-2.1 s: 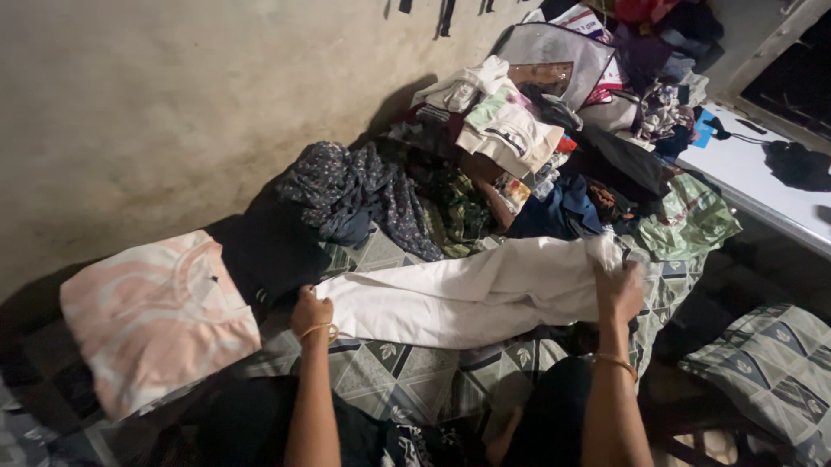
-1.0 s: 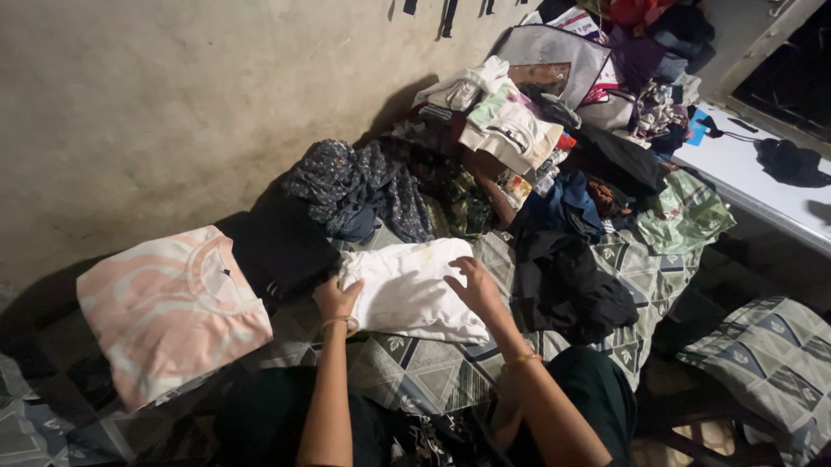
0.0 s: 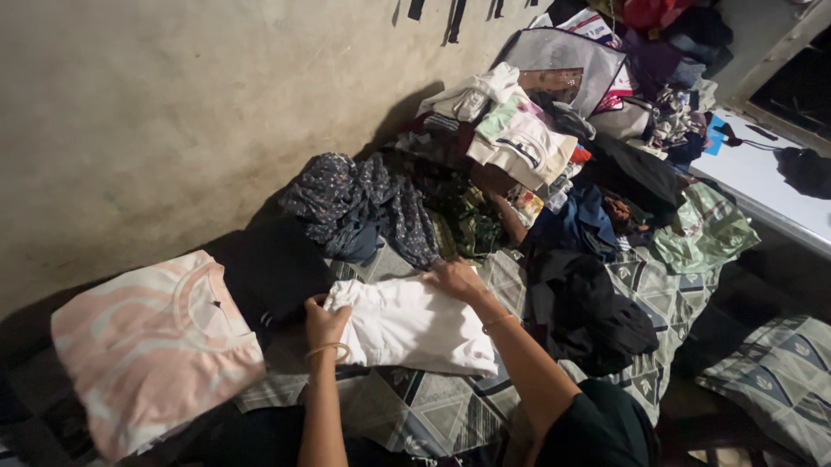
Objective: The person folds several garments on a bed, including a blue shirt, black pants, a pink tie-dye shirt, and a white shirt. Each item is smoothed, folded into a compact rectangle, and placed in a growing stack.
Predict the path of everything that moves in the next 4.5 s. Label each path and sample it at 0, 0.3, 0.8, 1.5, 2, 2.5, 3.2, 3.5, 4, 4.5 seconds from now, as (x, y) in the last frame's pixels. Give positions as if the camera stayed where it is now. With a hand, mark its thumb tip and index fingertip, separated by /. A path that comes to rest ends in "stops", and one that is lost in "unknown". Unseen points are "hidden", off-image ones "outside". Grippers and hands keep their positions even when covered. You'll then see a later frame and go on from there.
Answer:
white garment: (409, 324) (410, 328) (412, 323) (445, 329) (446, 324) (392, 332) (390, 339) (395, 339) stops
left hand: (347, 304)/(323, 297) (347, 315)/(322, 303) (344, 318)/(320, 309) (440, 323)/(416, 294) (438, 309)/(420, 298) (375, 304)/(354, 297) (362, 292)/(360, 270) (364, 290)/(365, 285) (358, 283)/(356, 285) (361, 282)/(358, 283)
right hand: (424, 278)/(433, 273) (442, 271)/(451, 268) (476, 314)/(486, 316) (503, 321)/(509, 327) (481, 313)/(492, 303) (385, 352)/(389, 330) (401, 350)/(399, 338) (365, 406)/(360, 384) (373, 411)/(365, 403) (400, 403)/(397, 390)

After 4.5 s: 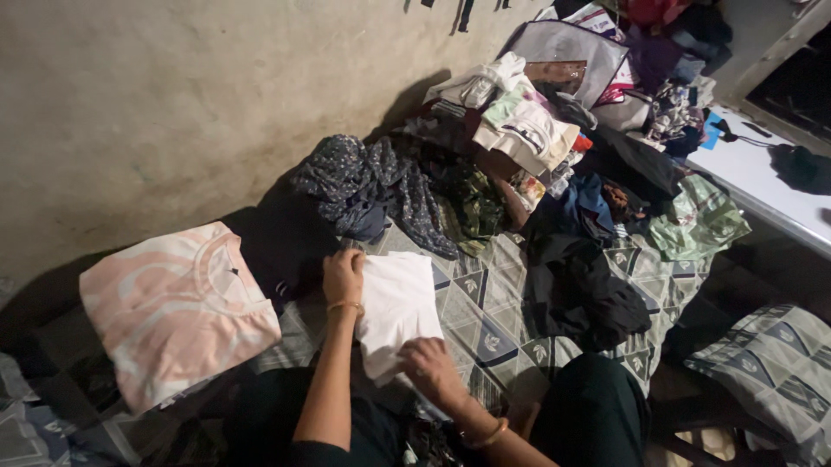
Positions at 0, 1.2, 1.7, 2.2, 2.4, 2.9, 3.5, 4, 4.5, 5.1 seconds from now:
white garment: (396, 311) (383, 310) (385, 305) (390, 303) (386, 301) (381, 304) (387, 311) (398, 305) (421, 315) (411, 325)
left hand: (364, 253)/(361, 254) (421, 258)/(420, 258) (426, 257)/(422, 255) (429, 315)/(425, 286) (422, 312)/(420, 282) (358, 292)/(330, 268) (373, 301)/(348, 309) (389, 297)/(387, 300) (409, 309)/(411, 312) (302, 275)/(287, 272)
right hand: (400, 367)/(397, 355) (434, 346)/(434, 340) (434, 359)/(430, 352) (437, 344)/(436, 327) (441, 345)/(442, 325) (359, 321)/(368, 285) (396, 304)/(422, 279) (438, 314)/(435, 296) (449, 342)/(453, 310) (440, 330)/(427, 328)

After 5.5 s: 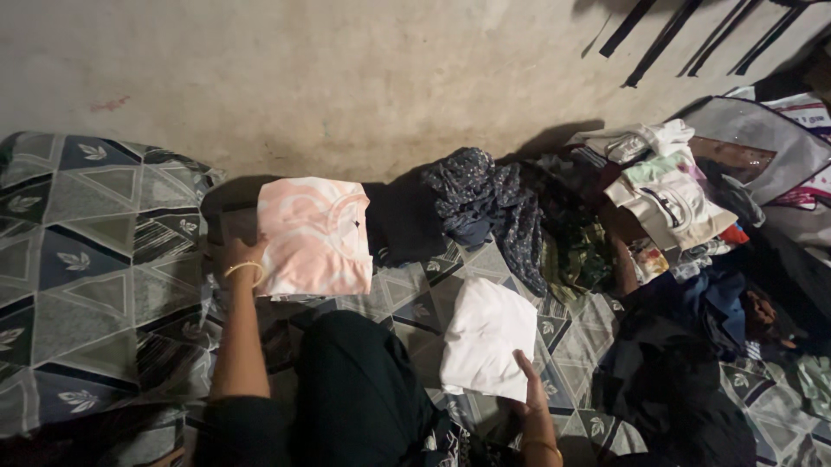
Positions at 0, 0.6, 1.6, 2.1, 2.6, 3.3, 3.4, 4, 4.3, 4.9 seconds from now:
pink tie-dye shirt: (313, 237) (324, 234) (278, 175) (280, 173) (316, 177) (502, 161) (498, 166) (490, 201) stops
navy blue button shirt: hidden (302, 277) (306, 253) (303, 249) (461, 250) (626, 327) (631, 335) (639, 334) (619, 305) (491, 335)
left hand: (273, 231)/(251, 235) (307, 195)/(311, 201) (222, 137)/(241, 137) (217, 137)/(237, 136) (268, 142)/(281, 141) (477, 163)/(488, 156) (488, 189)/(486, 187) (471, 246)/(469, 247) (463, 269)/(468, 271) (473, 314)/(448, 300)
right hand: (520, 350)/(507, 343) (518, 341)/(532, 341) (341, 277)/(351, 263) (317, 260)/(320, 244) (494, 257)/(489, 253) (635, 367)/(651, 340) (644, 366)/(655, 351) (667, 351)/(657, 343) (653, 325)/(643, 311) (505, 376)/(494, 375)

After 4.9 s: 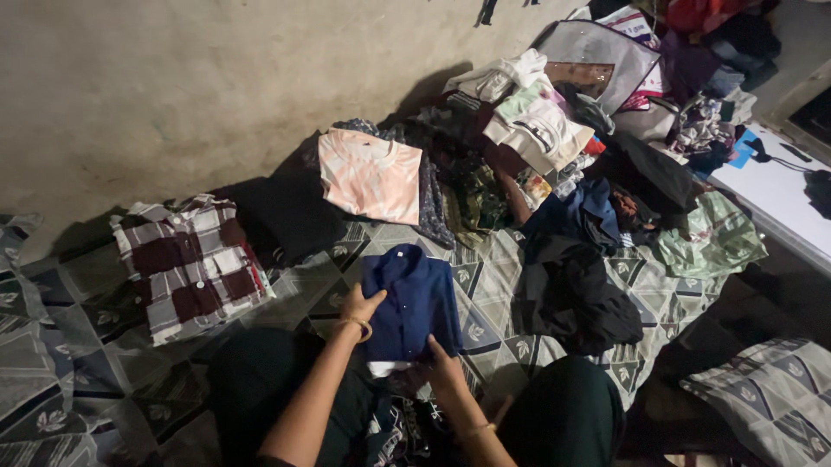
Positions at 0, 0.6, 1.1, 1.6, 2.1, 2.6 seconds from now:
white garment: (387, 367) (387, 367) (387, 367) (401, 361) (369, 327) (261, 232)
navy blue button shirt: (410, 305) (413, 298) (413, 298) (413, 301) (413, 264) (283, 185)
left hand: (388, 289)/(361, 283) (414, 300)/(415, 272) (417, 301)/(412, 271) (394, 294)/(378, 301) (393, 277)/(391, 260) (272, 203)/(260, 201)
right hand: (432, 340)/(423, 341) (411, 301)/(422, 276) (424, 305)/(436, 283) (442, 312)/(456, 305) (439, 285)/(446, 279) (331, 198)/(345, 186)

